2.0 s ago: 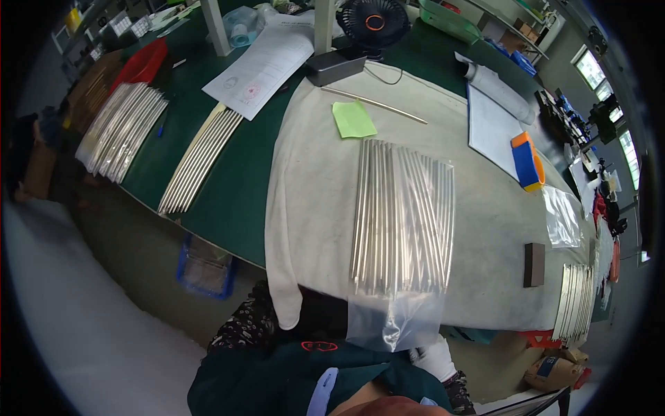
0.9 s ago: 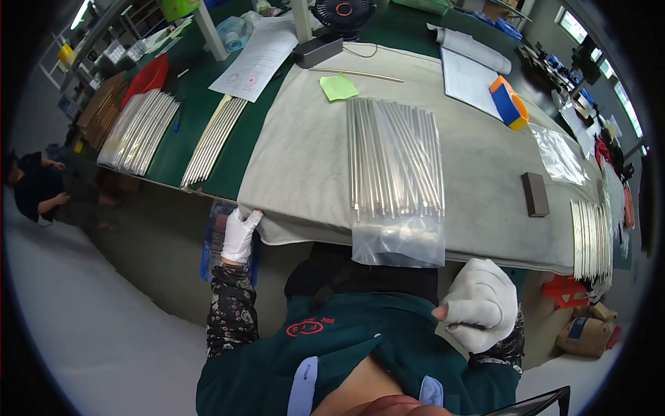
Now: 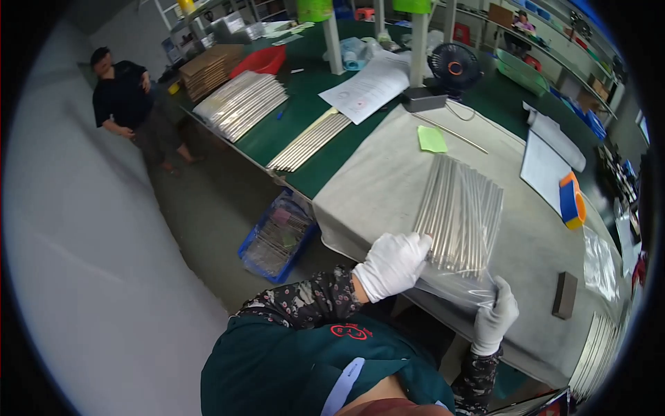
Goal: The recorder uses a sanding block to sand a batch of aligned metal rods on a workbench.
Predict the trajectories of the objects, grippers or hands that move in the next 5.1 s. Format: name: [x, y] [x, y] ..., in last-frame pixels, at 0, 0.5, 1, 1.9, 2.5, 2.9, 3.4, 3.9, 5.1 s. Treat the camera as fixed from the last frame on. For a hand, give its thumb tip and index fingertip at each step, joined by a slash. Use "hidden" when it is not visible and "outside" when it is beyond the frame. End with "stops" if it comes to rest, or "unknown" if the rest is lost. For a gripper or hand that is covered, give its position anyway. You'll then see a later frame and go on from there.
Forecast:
clear plastic bag of metal rods: [459, 224] [467, 235] [464, 232] [460, 236] [460, 237] [460, 238] [464, 234] [463, 233] [470, 231]
left hand: [420, 262]/[425, 241] [426, 287]/[428, 280] [440, 311]/[435, 311] [421, 273]/[447, 244] [431, 294]/[454, 247] [409, 303]/[440, 249] [425, 276]/[439, 234] [426, 269]/[437, 232] [439, 270]/[446, 235]
right hand: [493, 293]/[494, 278] [470, 327]/[483, 309] [448, 300]/[462, 274] [433, 297]/[450, 262] [438, 310]/[457, 275] [434, 313]/[453, 277] [415, 305]/[426, 265] [415, 303]/[424, 267] [449, 289]/[453, 265]

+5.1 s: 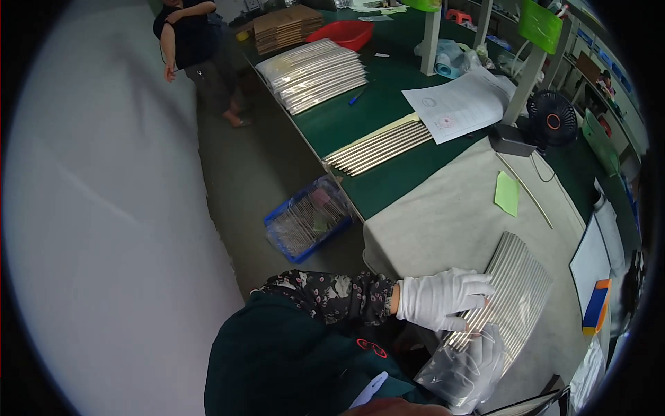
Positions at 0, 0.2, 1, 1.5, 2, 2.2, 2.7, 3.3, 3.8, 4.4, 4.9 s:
clear plastic bag of metal rods: [506, 307] [509, 298] [502, 306] [486, 309] [482, 312] [473, 325] [476, 323] [479, 319] [478, 315] [484, 308] [475, 313]
left hand: [463, 336]/[484, 302] [465, 329]/[483, 296] [460, 322]/[479, 300] [410, 332]/[405, 339] [404, 344]/[383, 357] [370, 355]/[350, 360] [409, 346]/[397, 363] [395, 337]/[370, 346] [409, 295]/[409, 330] [427, 322]/[421, 338] [392, 302]/[395, 302]
right hand: [461, 353]/[476, 333] [450, 356]/[465, 338] [464, 351]/[482, 337] [480, 414]/outside [442, 401]/[428, 408] outside [414, 401]/[406, 402] [401, 353]/[402, 335] [475, 394]/[452, 379] [466, 372]/[453, 376] [504, 393]/[491, 407]

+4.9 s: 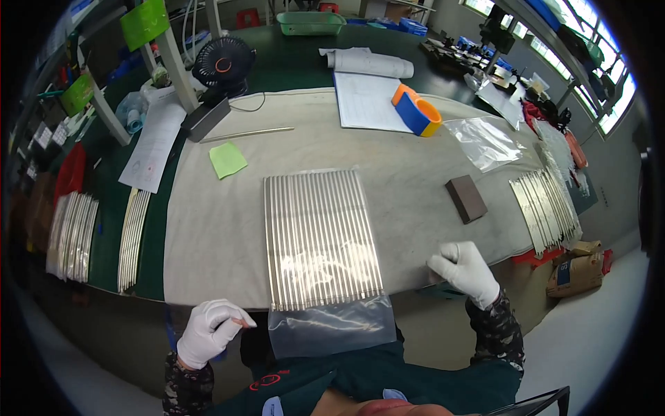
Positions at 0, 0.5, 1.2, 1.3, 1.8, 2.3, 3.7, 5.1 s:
orange and blue tape dispenser: [417, 111] [423, 108] [361, 227] [361, 225] [367, 262] [360, 262] [413, 160] [416, 169]
strip of clear tape: hidden hidden hidden hidden hidden [308, 201] hidden [348, 359]
left hand: [244, 326]/[249, 322] [323, 292]/[328, 245] [346, 240]/[343, 195] [341, 236]/[337, 195] [320, 232]/[333, 228] [301, 206]/[298, 209] [279, 207]/[321, 206] [264, 370]/[268, 366]
right hand: [429, 260]/[436, 277] [418, 122]/[429, 120] [396, 274]/[371, 199] [363, 282]/[380, 178] [386, 262]/[388, 200] [388, 281]/[358, 244] [402, 138]/[417, 106] [426, 349]/[431, 339]

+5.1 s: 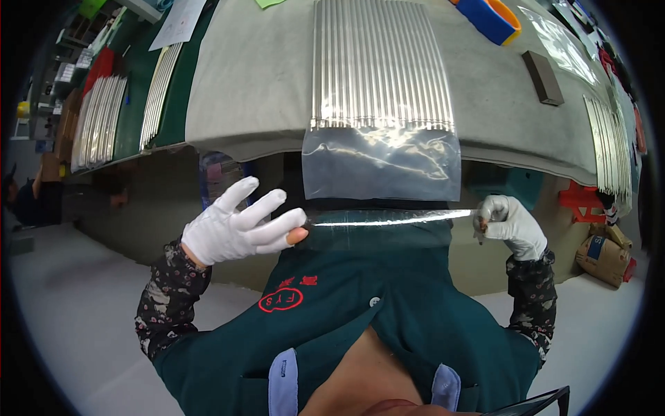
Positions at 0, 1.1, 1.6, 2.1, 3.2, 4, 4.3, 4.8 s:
strip of clear tape: [393, 225] [376, 200] [361, 200] [393, 209] [377, 184] [377, 137] [379, 138] [382, 130]
left hand: [290, 233]/[295, 224] [255, 201]/[273, 195] [270, 202]/[274, 186] [354, 217]/[359, 202] [276, 183]/[267, 176] [283, 137]/[274, 134] [289, 140]/[283, 138] [304, 134]/[296, 138]
right hand: [481, 234]/[487, 225] [481, 200]/[487, 207] [451, 189]/[448, 182] [454, 184]/[455, 183] [476, 196]/[479, 180] [470, 137]/[482, 145] [459, 136]/[468, 136] [428, 47]/[432, 24]

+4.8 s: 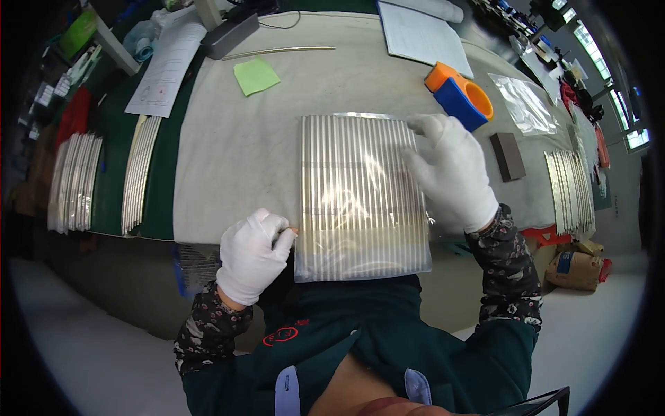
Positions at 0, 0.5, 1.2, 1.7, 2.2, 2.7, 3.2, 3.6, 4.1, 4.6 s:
clear plastic bag of metal rods: [362, 196] [360, 202] [366, 222] [367, 224] [342, 223] [329, 220] [350, 218] [270, 194] [72, 181] [57, 194]
strip of clear tape: [362, 227] [359, 235] [377, 254] [375, 254] [335, 259] [323, 256] [355, 249] [282, 228] [74, 186] [60, 208]
left hand: [290, 230]/[283, 235] [303, 240]/[296, 245] [336, 262]/[360, 259] [313, 267]/[354, 266] [287, 281]/[291, 259] [263, 266]/[273, 252] [324, 270]/[341, 239] [247, 263]/[264, 223] [63, 225]/[67, 201] [47, 236]/[47, 231]
right hand: [410, 150]/[416, 125] [298, 135]/[315, 115] [292, 144]/[306, 126] [471, 247]/[459, 264] [398, 237]/[375, 239] [346, 246]/[329, 248] [392, 263]/[377, 230] [344, 226]/[324, 187] [90, 168]/[93, 164] [53, 203]/[59, 210]

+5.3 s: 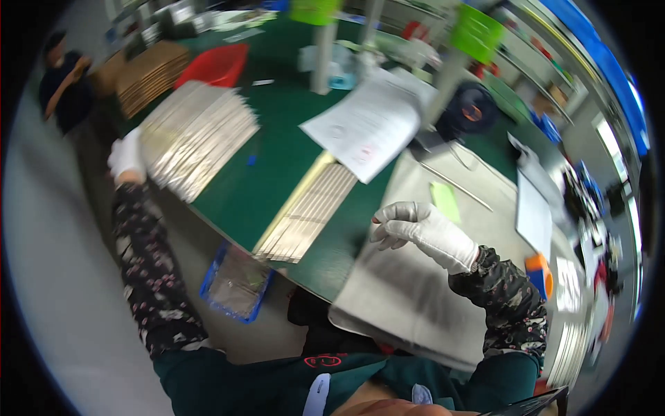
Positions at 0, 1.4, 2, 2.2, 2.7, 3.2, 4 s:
orange and blue tape dispenser: [539, 277] [540, 270] [528, 206] stops
batch of loose metal rods: [567, 354] [567, 354] [567, 354] [566, 344] [554, 343] [545, 343] [461, 326]
left hand: [137, 128]/[122, 139] [525, 269]/[531, 268] [516, 212]/[529, 204] [508, 257]/[524, 250] [504, 276]/[519, 274] [512, 284]/[526, 283] [456, 334]/[483, 318]
right hand: [384, 224]/[376, 224] [570, 281]/[574, 269] [569, 380]/[578, 376] [578, 339]/[582, 336] [567, 337]/[564, 345] [562, 334]/[556, 344] [499, 306]/[502, 307]

